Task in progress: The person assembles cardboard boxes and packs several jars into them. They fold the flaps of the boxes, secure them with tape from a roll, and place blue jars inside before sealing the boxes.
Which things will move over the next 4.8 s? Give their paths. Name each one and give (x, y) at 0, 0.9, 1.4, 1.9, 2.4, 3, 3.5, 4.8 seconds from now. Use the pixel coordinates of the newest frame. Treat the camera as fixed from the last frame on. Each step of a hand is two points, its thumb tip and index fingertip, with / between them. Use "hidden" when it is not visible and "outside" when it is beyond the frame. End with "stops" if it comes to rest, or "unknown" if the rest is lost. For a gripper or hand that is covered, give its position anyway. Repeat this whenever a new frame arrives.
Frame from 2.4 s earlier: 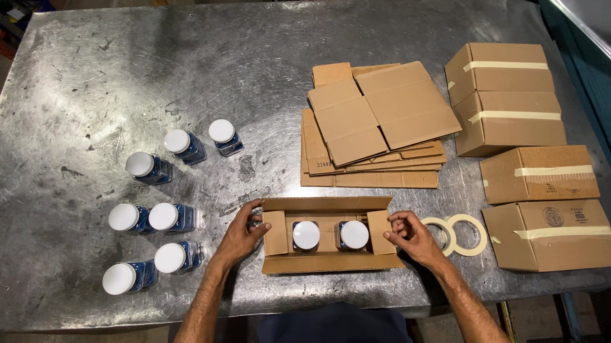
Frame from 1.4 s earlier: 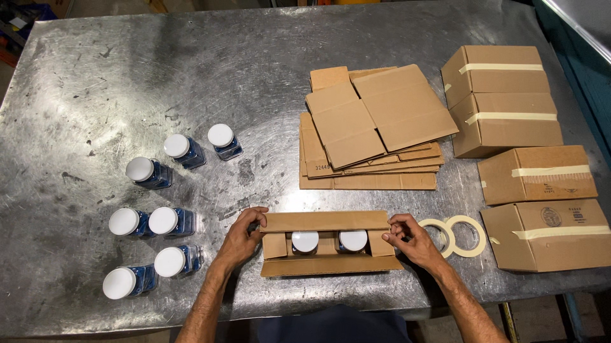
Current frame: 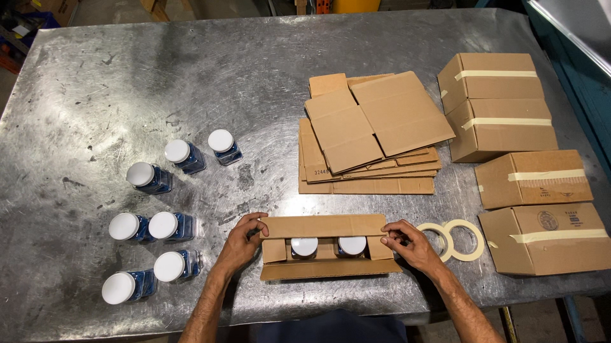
long narrow cardboard box: (327, 248) (328, 247) (328, 246) (328, 245) (327, 241) (325, 237) (324, 237) (314, 237)
roll of masking tape: (432, 243) (432, 243) (432, 243) (432, 243) (432, 243) (432, 243) (432, 243) (353, 203)
left hand: (259, 238)/(266, 236) (259, 238)/(266, 236) (261, 237)/(266, 235) (261, 237)/(267, 236) (252, 258)/(275, 231) (276, 245)/(273, 227) (275, 246)/(280, 231) (273, 247)/(277, 230)
right hand: (383, 240)/(383, 232) (383, 240)/(382, 232) (383, 240)/(382, 231) (383, 240)/(382, 230) (397, 243)/(382, 230) (384, 242)/(381, 227) (407, 240)/(397, 223) (347, 219)/(359, 201)

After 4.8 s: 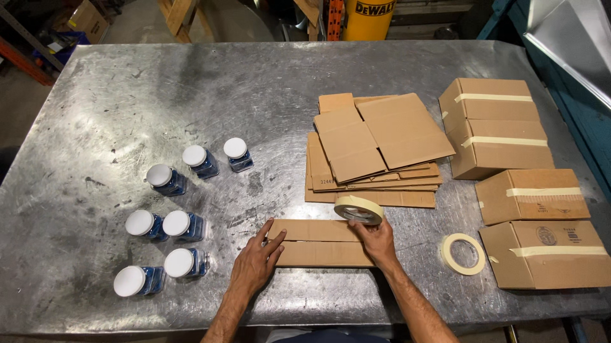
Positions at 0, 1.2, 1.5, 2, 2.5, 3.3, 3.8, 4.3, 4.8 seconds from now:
roll of masking tape: (358, 211) (353, 233) (348, 233) (335, 244) (332, 242) (344, 235) (416, 241) stops
left hand: (281, 248)/(285, 232) (323, 217)/(326, 219) (261, 227)/(263, 229) (260, 234)/(263, 237) (263, 238)/(256, 236) (278, 239)/(265, 238) (278, 236)/(267, 236) (281, 237)/(272, 242) (307, 238)/(300, 236)
right hand: (352, 224)/(364, 210) (342, 241)/(345, 223) (357, 228)/(354, 225) (342, 252)/(350, 247) (337, 247)/(336, 239) (350, 240)/(352, 227) (404, 241)/(400, 231) (397, 246)/(393, 236) (401, 242)/(397, 230)

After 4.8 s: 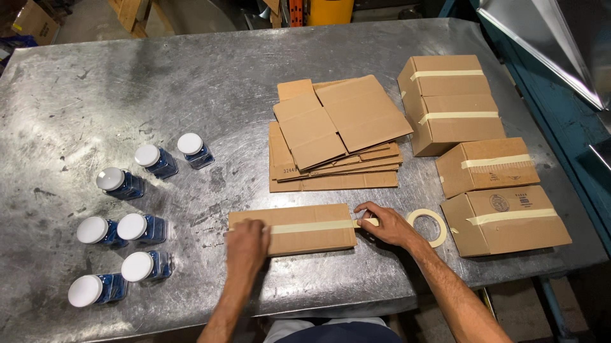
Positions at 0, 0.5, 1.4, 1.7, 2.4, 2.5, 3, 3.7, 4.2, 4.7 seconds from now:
long narrow cardboard box: (291, 230) (291, 230) (290, 230) (292, 230) (292, 228) (292, 231) (290, 232) (292, 230) (294, 225) (306, 220)
roll of masking tape: (373, 225) (379, 224) (378, 223) (407, 221) (396, 229) stops
left hand: (270, 229)/(263, 228) (351, 224)/(348, 219) (356, 222)/(353, 223) (356, 225)/(349, 195) (366, 223)/(355, 188) (358, 213)/(347, 188) (236, 242)/(231, 235) (223, 227)/(236, 239) (230, 220)/(246, 238) (262, 233)/(250, 235)
right hand: (360, 224)/(356, 213) (367, 225)/(363, 215) (366, 213)/(362, 213) (390, 220)/(387, 197) (379, 237)/(378, 226) (370, 227)/(369, 219) (344, 228)/(351, 223) (347, 209)/(348, 222) (343, 207)/(346, 222) (361, 202)/(359, 219)

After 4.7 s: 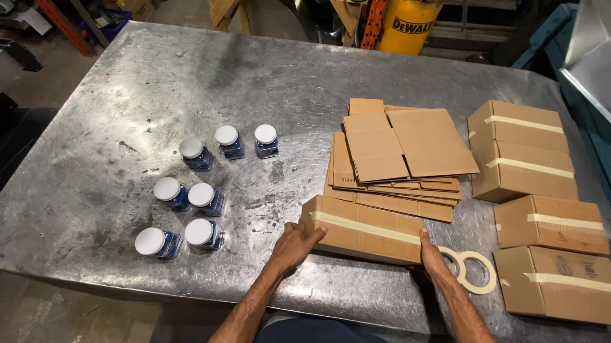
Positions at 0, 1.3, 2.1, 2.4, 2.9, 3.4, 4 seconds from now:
long narrow cardboard box: (364, 230) (371, 207) (533, 78) (526, 86) (520, 79) stops
wide plain cardboard box: (409, 145) (409, 145) (409, 145) (409, 145) (409, 145) (395, 152) (378, 190)
left hand: (329, 229)/(308, 229) (312, 196)/(316, 195) (486, 73)/(458, 81) (481, 82)/(454, 93) (464, 76)/(445, 77) (349, 159)/(328, 153) (340, 212)/(323, 166)
right hand: (420, 226)/(410, 244) (436, 232)/(428, 224) (574, 100)/(581, 99) (564, 100)/(564, 104) (578, 95)/(585, 90) (438, 148)/(452, 143) (424, 247)/(431, 198)

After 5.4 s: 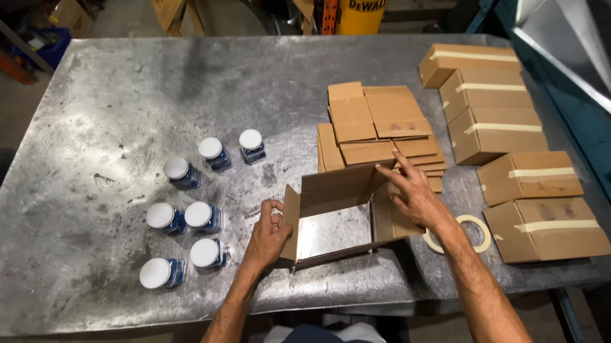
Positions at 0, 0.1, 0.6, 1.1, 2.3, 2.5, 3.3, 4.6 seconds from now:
roll of masking tape: (441, 236) (441, 236) (441, 236) (441, 236) (444, 234) (442, 226) (360, 191) (351, 198)
wide plain cardboard box: (346, 215) (347, 216) (357, 219) (355, 217) (356, 219) (354, 217) (348, 223) (348, 223)
left hand: (285, 231)/(282, 212) (287, 225)/(282, 208) (324, 218)/(320, 215) (314, 210)/(297, 172) (336, 231)/(332, 212) (333, 231)/(329, 211) (336, 192)/(327, 189) (318, 198)/(320, 201)
right hand: (395, 195)/(376, 165) (399, 190)/(404, 160) (385, 226)/(379, 215) (422, 246)/(385, 226) (455, 257)/(452, 236) (445, 241)/(447, 232) (372, 198)/(373, 187) (357, 209)/(356, 196)

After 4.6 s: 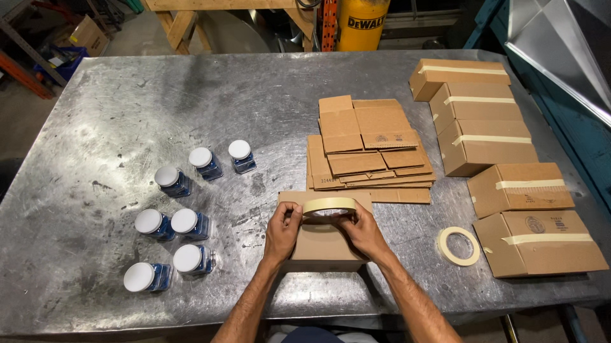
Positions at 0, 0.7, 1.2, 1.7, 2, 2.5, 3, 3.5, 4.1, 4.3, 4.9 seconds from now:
roll of masking tape: (329, 209) (329, 207) (326, 213) (325, 214) (325, 214) (349, 216) (408, 220) (397, 224) (399, 226) (402, 226) (418, 224)
left hand: (298, 208)/(300, 211) (262, 205)/(265, 210) (275, 215)/(277, 223) (277, 217)/(278, 225) (277, 211)/(265, 213) (288, 218)/(276, 225) (290, 220)/(278, 227) (285, 215)/(280, 228) (376, 215)/(373, 210) (378, 218)/(376, 216) (387, 228)/(385, 226)
right hand: (334, 219)/(334, 207) (336, 217)/(337, 214) (339, 218)/(339, 212) (339, 221)/(337, 214) (336, 221)/(336, 214) (356, 225)/(361, 213) (395, 222)/(393, 216) (382, 225)/(380, 218) (392, 227)/(388, 212) (397, 224)/(392, 215) (404, 217)/(402, 220)

